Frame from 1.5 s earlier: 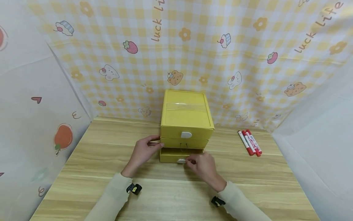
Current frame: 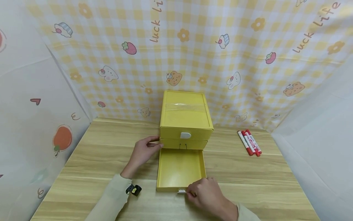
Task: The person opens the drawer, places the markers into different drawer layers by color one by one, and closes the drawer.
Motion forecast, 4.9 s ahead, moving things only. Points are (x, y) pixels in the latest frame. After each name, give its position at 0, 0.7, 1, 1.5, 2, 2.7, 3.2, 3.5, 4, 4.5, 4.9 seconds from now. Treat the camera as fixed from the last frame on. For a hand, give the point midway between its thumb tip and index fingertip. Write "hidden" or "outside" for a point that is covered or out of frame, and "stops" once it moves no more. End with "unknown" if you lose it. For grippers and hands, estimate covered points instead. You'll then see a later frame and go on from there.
white marker with red cap: (245, 143) (245, 143) (245, 143) (245, 143) (245, 143) (244, 142) (243, 142) (238, 142) (228, 138) (220, 136) (219, 135)
right hand: (186, 194) (192, 173) (206, 157) (229, 143) (244, 144) (246, 148) (243, 149) (239, 148) (229, 144) (221, 143) (220, 141)

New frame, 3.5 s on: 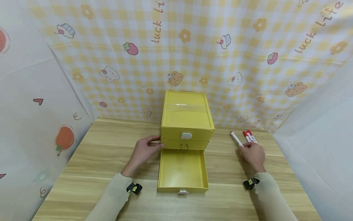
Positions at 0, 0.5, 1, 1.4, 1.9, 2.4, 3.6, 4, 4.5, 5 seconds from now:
white marker with red cap: (239, 142) (229, 139) (221, 137) (220, 136) (221, 140) (228, 142) (209, 154) (198, 157) (191, 160) (182, 167)
right hand: (240, 148) (231, 145) (222, 143) (221, 142) (223, 145) (231, 148) (215, 161) (204, 162) (197, 165) (188, 172)

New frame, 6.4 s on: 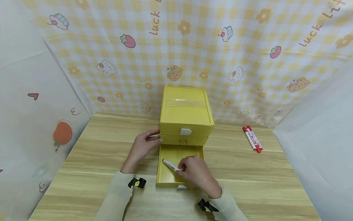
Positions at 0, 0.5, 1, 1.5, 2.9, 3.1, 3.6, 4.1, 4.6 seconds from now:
right hand: (177, 173) (176, 171) (194, 156) (215, 143) (252, 142) (254, 143) (255, 146) (255, 148) (253, 149)

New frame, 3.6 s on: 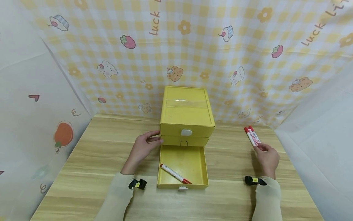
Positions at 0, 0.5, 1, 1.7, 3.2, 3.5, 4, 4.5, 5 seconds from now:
white marker with red cap: (251, 139) (251, 139) (246, 139) (242, 142) (237, 136) (236, 136) (235, 143) (221, 147) (205, 149)
right hand: (256, 147) (257, 148) (255, 150) (249, 152) (247, 146) (247, 146) (247, 150) (233, 153) (217, 154)

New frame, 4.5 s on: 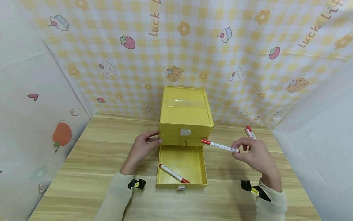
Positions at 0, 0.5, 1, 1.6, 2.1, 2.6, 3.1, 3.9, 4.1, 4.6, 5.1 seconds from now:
white marker with red cap: (220, 146) (204, 148) (193, 151) (186, 153) (182, 157) (180, 159) (176, 161) (174, 168) stops
right hand: (231, 152) (216, 154) (205, 156) (196, 159) (190, 162) (187, 165) (183, 167) (194, 156) (202, 151) (220, 143) (235, 139)

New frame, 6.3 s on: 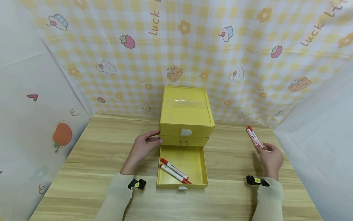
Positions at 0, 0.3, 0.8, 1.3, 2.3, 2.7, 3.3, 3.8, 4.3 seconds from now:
red-capped marker with red label: (254, 140) (254, 140) (255, 141) (250, 141) (243, 139) (239, 135) (235, 132) (238, 132) hidden
right hand: (260, 146) (259, 148) (259, 150) (257, 150) (249, 150) (247, 145) (246, 140) (249, 139) (247, 140)

